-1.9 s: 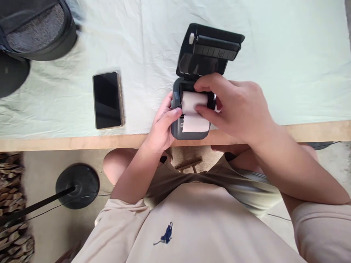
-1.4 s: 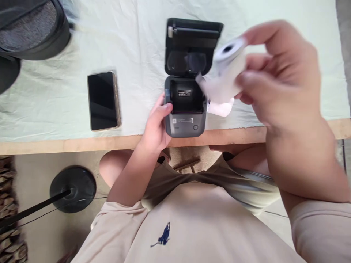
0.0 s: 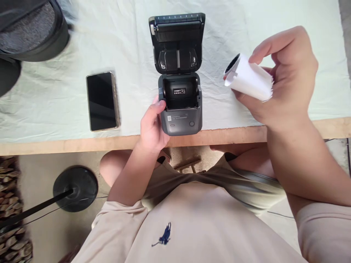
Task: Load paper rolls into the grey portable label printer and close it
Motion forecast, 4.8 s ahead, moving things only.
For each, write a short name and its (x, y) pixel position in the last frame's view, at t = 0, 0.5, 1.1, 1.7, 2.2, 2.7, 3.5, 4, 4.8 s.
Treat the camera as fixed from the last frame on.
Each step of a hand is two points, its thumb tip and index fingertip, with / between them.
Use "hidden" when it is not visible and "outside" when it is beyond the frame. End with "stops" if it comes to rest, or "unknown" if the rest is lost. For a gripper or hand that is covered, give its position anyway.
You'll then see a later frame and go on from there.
grey portable label printer: (180, 95) (188, 102) (182, 98) (184, 102) (184, 105) (182, 102) (190, 103) (178, 96) (180, 95)
white paper roll with wide black core: (248, 77) (198, 94) (185, 102) (189, 120) (186, 123) (183, 120) (194, 107) (223, 76) (211, 96)
left hand: (164, 96)/(170, 101) (178, 101)/(182, 94) (175, 100)/(177, 93) (186, 117)/(175, 93) (164, 93)/(170, 95) (157, 93)/(164, 99) (183, 108)/(184, 93) (163, 95)/(172, 96) (164, 94)/(172, 97)
right hand: (225, 87)/(244, 73) (196, 95)/(196, 98) (184, 122)/(187, 118) (203, 92)/(197, 57) (184, 107)/(184, 82) (190, 108)/(195, 80) (200, 106)/(191, 97) (212, 91)/(221, 70) (232, 82)/(242, 67)

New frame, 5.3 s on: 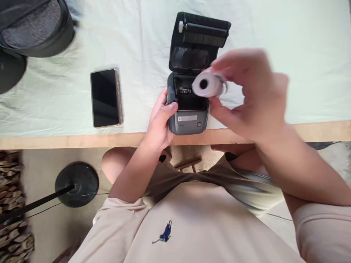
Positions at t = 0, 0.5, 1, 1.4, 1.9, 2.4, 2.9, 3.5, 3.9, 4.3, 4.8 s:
grey portable label printer: (189, 96) (185, 96) (190, 99) (186, 106) (189, 106) (189, 101) (193, 102) (183, 95) stops
white paper roll with narrow core: (208, 85) (184, 102) (191, 104) (186, 126) (190, 126) (189, 108) (196, 107) (277, 38) (247, 73) (254, 69) (254, 69)
white paper roll with wide black core: (216, 94) (216, 94) (216, 94) (216, 94) (216, 94) (216, 94) (216, 94) (216, 94) (216, 94) (213, 92) (232, 82)
left hand: (178, 97)/(182, 90) (178, 96)/(179, 91) (190, 120)/(178, 89) (165, 95)/(178, 97) (166, 97)/(169, 103) (162, 94)/(177, 96) (183, 104)/(186, 95) (167, 93)/(177, 98) (165, 92)/(174, 97) (163, 89)/(178, 95) (164, 91)/(176, 97)
right hand: (215, 101)/(206, 75) (187, 113)/(191, 120) (219, 73)/(220, 37) (197, 109)/(189, 92) (197, 108)/(195, 99) (207, 94)/(211, 92) (201, 110)/(195, 97) (261, 51)/(279, 30) (238, 83)/(253, 53) (203, 104)/(200, 89) (218, 89)/(220, 65)

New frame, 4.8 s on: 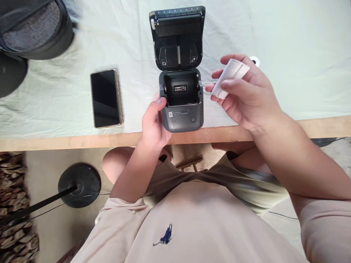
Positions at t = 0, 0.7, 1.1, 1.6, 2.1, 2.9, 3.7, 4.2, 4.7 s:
grey portable label printer: (181, 92) (187, 95) (186, 96) (188, 102) (186, 103) (189, 97) (181, 93) stops
white paper roll with narrow core: (254, 61) (254, 61) (254, 61) (254, 61) (254, 61) hidden hidden (236, 78) (253, 58)
white paper roll with wide black core: (230, 79) (190, 98) (186, 102) (191, 119) (188, 120) (190, 99) (226, 74) (212, 91) (212, 91)
left hand: (163, 90)/(175, 96) (176, 96)/(181, 90) (187, 109)/(180, 94) (189, 117)/(177, 92) (166, 93)/(173, 96) (176, 99)/(182, 90) (165, 94)/(171, 97) (165, 91)/(173, 99) (168, 95)/(172, 101)
right hand: (217, 86)/(218, 62) (196, 97)/(193, 100) (195, 107)/(193, 107) (202, 93)/(199, 64) (190, 101)/(186, 74) (210, 81)/(218, 79) (212, 89)/(220, 72) (223, 89)/(228, 69) (239, 70)/(260, 34)

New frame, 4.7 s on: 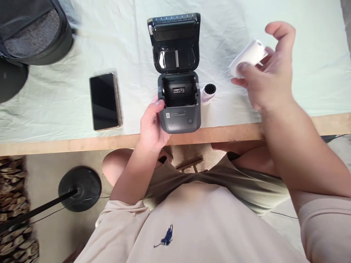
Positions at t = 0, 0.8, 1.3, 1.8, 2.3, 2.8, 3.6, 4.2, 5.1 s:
grey portable label printer: (179, 94) (186, 98) (186, 98) (184, 107) (183, 104) (186, 101) (185, 97) (179, 94) (179, 95)
white paper roll with narrow core: (248, 59) (192, 94) (187, 104) (184, 126) (185, 122) (187, 103) (228, 67) (238, 77) (241, 74)
white paper roll with wide black core: (208, 92) (208, 92) (208, 92) (208, 92) (208, 92) (208, 92) (208, 92) (208, 92) (226, 75)
left hand: (165, 97)/(169, 103) (176, 101)/(179, 92) (187, 116)/(178, 96) (172, 100)/(179, 93) (161, 90)/(171, 101) (162, 91)/(175, 101) (174, 101)/(179, 95) (168, 95)/(174, 98) (166, 98)/(175, 92)
right hand: (235, 71)/(254, 36) (201, 95)/(191, 90) (203, 94)/(204, 58) (195, 110)/(182, 89) (196, 109)/(183, 90) (210, 82)/(211, 85) (228, 83)/(231, 48) (231, 90)/(236, 63) (214, 84)/(219, 60)

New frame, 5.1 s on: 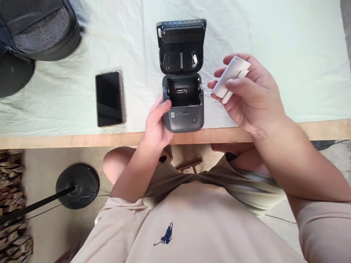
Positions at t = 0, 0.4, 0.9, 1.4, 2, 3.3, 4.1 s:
grey portable label printer: (183, 95) (188, 98) (185, 97) (188, 100) (189, 105) (195, 102) (185, 95)
white paper roll with wide black core: (230, 77) (201, 85) (187, 102) (189, 105) (189, 125) (197, 106) (222, 89)
left hand: (171, 97)/(180, 92) (183, 100)/(184, 92) (176, 97)/(180, 93) (188, 113)/(182, 97) (168, 95)/(177, 101) (187, 105)/(189, 94) (170, 89)/(181, 96)
right hand: (219, 85)/(224, 63) (207, 99)/(187, 66) (197, 108)/(189, 111) (213, 83)/(214, 37) (190, 112)/(187, 82) (202, 106)/(193, 96) (209, 104)/(215, 88)

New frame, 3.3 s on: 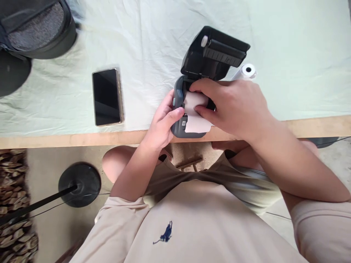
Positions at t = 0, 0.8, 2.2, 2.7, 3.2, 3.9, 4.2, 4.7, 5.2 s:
grey portable label printer: (193, 99) (182, 92) (184, 94) (183, 94) (182, 101) (187, 104) (188, 96) (190, 99) (179, 92)
white paper roll with narrow core: (246, 73) (246, 73) (189, 91) (185, 99) (183, 119) (186, 124) (188, 100) (191, 102) (258, 50)
white paper roll with wide black core: (196, 104) (221, 85) hidden (213, 94) stops
left hand: (184, 102)/(187, 91) (167, 85)/(178, 93) (173, 93)/(178, 90) (187, 109)/(178, 93) (163, 94)/(175, 95) (167, 98)/(167, 100) (160, 92)/(174, 93) (179, 101)/(182, 90) (165, 92)/(174, 89)
right hand: (200, 104)/(192, 93) (208, 101)/(214, 84) (197, 89)/(194, 98) (206, 67)/(213, 19) (191, 99)/(181, 83) (197, 113)/(191, 101) (208, 81)/(217, 79) (199, 104)/(189, 92) (250, 64)/(254, 40)

